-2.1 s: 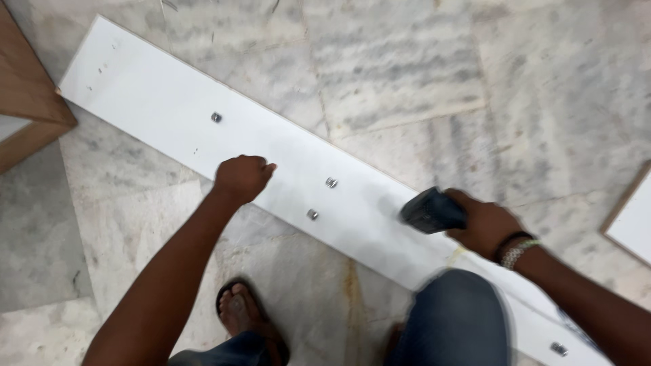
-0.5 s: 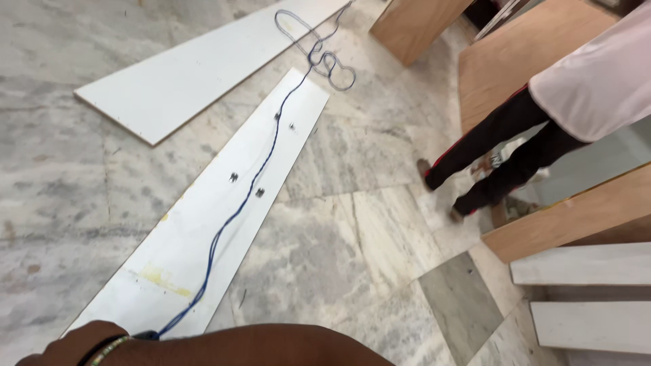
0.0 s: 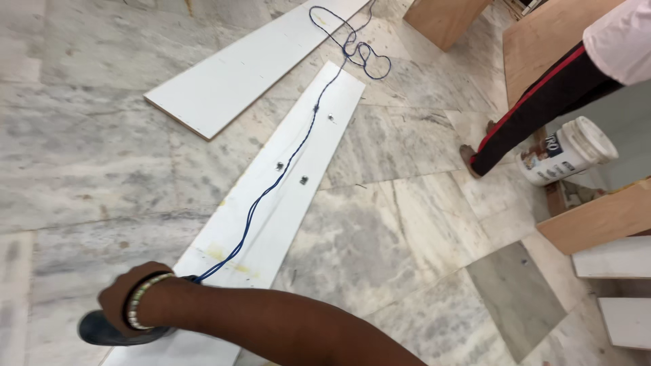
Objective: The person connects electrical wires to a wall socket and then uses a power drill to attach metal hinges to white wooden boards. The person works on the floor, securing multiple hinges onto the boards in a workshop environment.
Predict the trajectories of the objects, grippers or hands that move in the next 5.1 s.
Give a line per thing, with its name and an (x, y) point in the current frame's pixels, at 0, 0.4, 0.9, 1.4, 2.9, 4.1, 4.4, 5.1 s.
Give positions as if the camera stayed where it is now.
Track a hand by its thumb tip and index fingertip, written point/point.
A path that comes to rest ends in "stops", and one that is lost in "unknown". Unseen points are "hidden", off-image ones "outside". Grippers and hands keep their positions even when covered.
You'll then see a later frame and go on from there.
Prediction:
dark blue corded power drill: (110, 329) (144, 321) (151, 340) outside outside outside outside outside
right hand: (126, 320)/(123, 310) (171, 329)/(155, 298) (174, 349)/(138, 314) outside outside outside outside outside

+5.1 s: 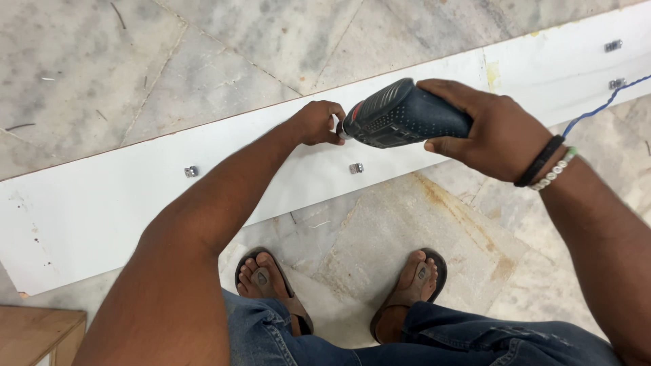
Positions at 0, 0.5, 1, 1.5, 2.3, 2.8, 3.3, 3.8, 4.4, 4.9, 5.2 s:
dark blue corded power drill: (405, 115) (405, 96) (409, 103) (382, 121) (400, 115) (399, 116) (400, 111) (374, 126) (384, 118) (387, 120) (414, 134)
left hand: (339, 145)/(337, 126) (335, 124)/(329, 122) (308, 93)/(309, 104) (394, 62)/(367, 91) (416, 79)/(394, 76) (413, 84)/(393, 84) (411, 82)/(392, 82) (383, 68)/(361, 99) (378, 95)/(361, 100) (387, 110)/(366, 96) (416, 145)/(389, 118)
right hand: (427, 149)/(423, 82) (436, 128)/(439, 60) (436, 139)/(441, 74) (399, 150)/(399, 92) (413, 138)/(413, 86) (412, 138)/(412, 86) (413, 134)/(414, 81) (403, 147)/(386, 94) (408, 135)/(396, 82) (411, 138)/(395, 86) (424, 161)/(415, 102)

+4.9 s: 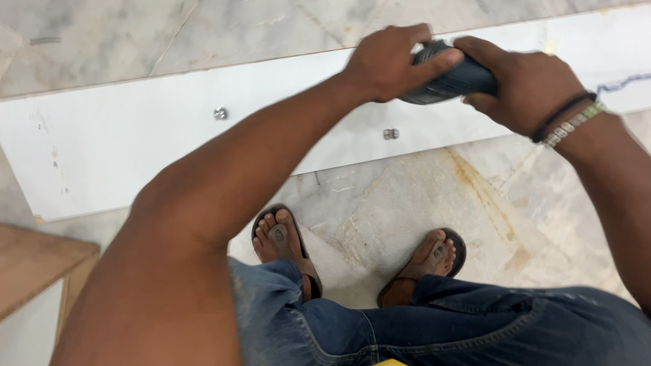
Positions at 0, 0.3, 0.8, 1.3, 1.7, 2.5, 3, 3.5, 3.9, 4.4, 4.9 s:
dark blue corded power drill: (448, 77) (472, 98) (455, 93) (458, 83) (463, 82) (457, 84) (448, 91) (458, 87) (487, 90) (514, 77) (466, 127)
left hand: (454, 62)/(425, 51) (478, 106)/(445, 78) (480, 80)/(442, 66) (482, 60)/(439, 61) (493, 58)/(448, 58) (487, 61)/(446, 52) (475, 79)/(438, 55) (403, 55)/(376, 68) (372, 104)/(381, 87) (369, 76)/(372, 75) (408, 51)/(384, 66)
right hand: (469, 101)/(464, 39) (476, 129)/(478, 63) (461, 119)/(478, 53) (467, 109)/(482, 42) (470, 109)/(488, 45) (470, 109)/(486, 44) (463, 120)/(473, 58) (475, 124)/(491, 59) (510, 137)/(539, 66) (549, 117)/(566, 61) (490, 162)/(504, 100)

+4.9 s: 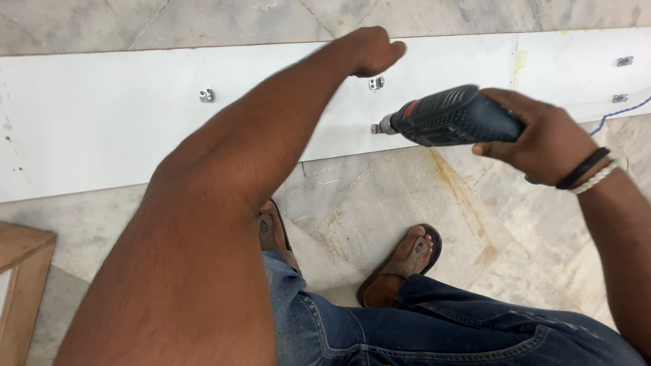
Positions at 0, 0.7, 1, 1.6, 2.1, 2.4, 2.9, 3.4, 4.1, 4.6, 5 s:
dark blue corded power drill: (453, 118) (435, 114) (436, 116) (440, 111) (441, 110) (440, 112) (442, 109) (426, 117) (418, 127) (414, 132) (419, 133)
left hand: (397, 46)/(373, 60) (379, 76)/(368, 88) (381, 68)/(361, 85) (381, 72)/(375, 87) (378, 77)/(374, 87) (381, 74)/(374, 86) (378, 75)/(372, 86) (379, 78)/(371, 89) (380, 87)/(367, 99) (382, 86)/(367, 100) (381, 113)/(367, 123)
right hand: (474, 152)/(488, 94) (456, 146)/(461, 91) (457, 148)/(460, 92) (460, 144)/(466, 89) (461, 142)/(470, 88) (459, 144)/(467, 89) (462, 142)/(468, 87) (451, 147)/(450, 93) (439, 159)/(441, 102) (433, 164)/(432, 110) (438, 165)/(439, 110)

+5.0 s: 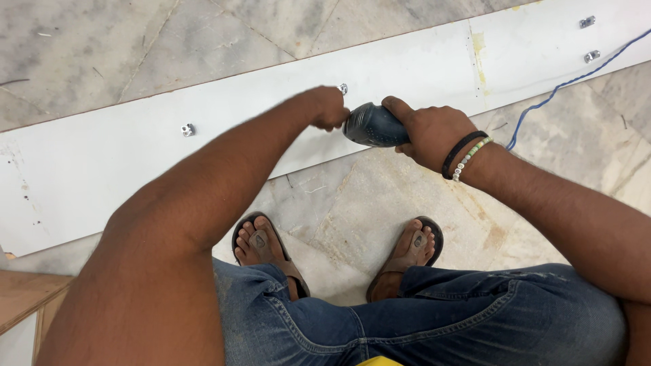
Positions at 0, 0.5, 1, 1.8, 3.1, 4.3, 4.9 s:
dark blue corded power drill: (374, 125) (382, 120) (402, 105) (445, 61) (397, 110) (391, 126) (405, 90)
left hand: (346, 116)/(336, 127) (328, 118)/(324, 129) (325, 138)/(314, 125) (336, 105)/(328, 97) (337, 92)/(327, 104) (331, 109)/(330, 116) (317, 135)/(318, 123)
right hand: (399, 151)/(388, 101) (405, 145)/(394, 93) (429, 138)/(421, 72) (483, 88)/(484, 31) (416, 134)/(418, 84) (419, 148)/(401, 100) (445, 121)/(442, 60)

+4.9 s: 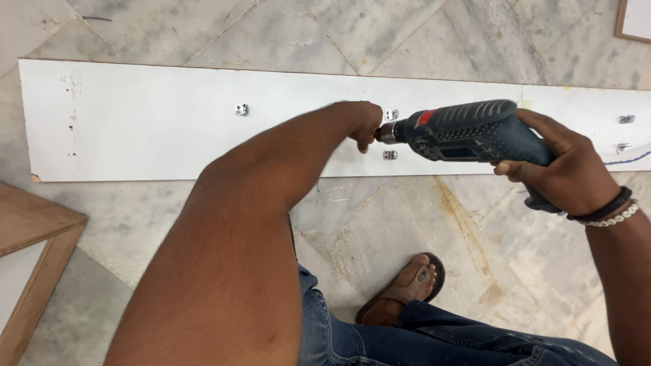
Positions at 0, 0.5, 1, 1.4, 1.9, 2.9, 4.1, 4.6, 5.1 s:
dark blue corded power drill: (468, 132) (476, 108) (307, 64) (244, 64) (230, 85) (215, 77) (217, 87) stops
left hand: (361, 149)/(364, 138) (344, 81)/(345, 77) (333, 3)/(322, 15) (241, 15)/(234, 26) (201, 59)/(205, 87) (193, 22)/(213, 54) (190, 7)/(216, 51) (215, 63)/(221, 87) (220, 86)/(220, 104)
right hand: (499, 171)/(512, 116) (499, 142)/(514, 96) (329, 98)/(319, 28) (265, 94)/(244, 31) (260, 98)/(224, 54) (214, 83)/(190, 38) (253, 106)/(206, 57) (257, 103)/(209, 52) (254, 102)/(211, 49)

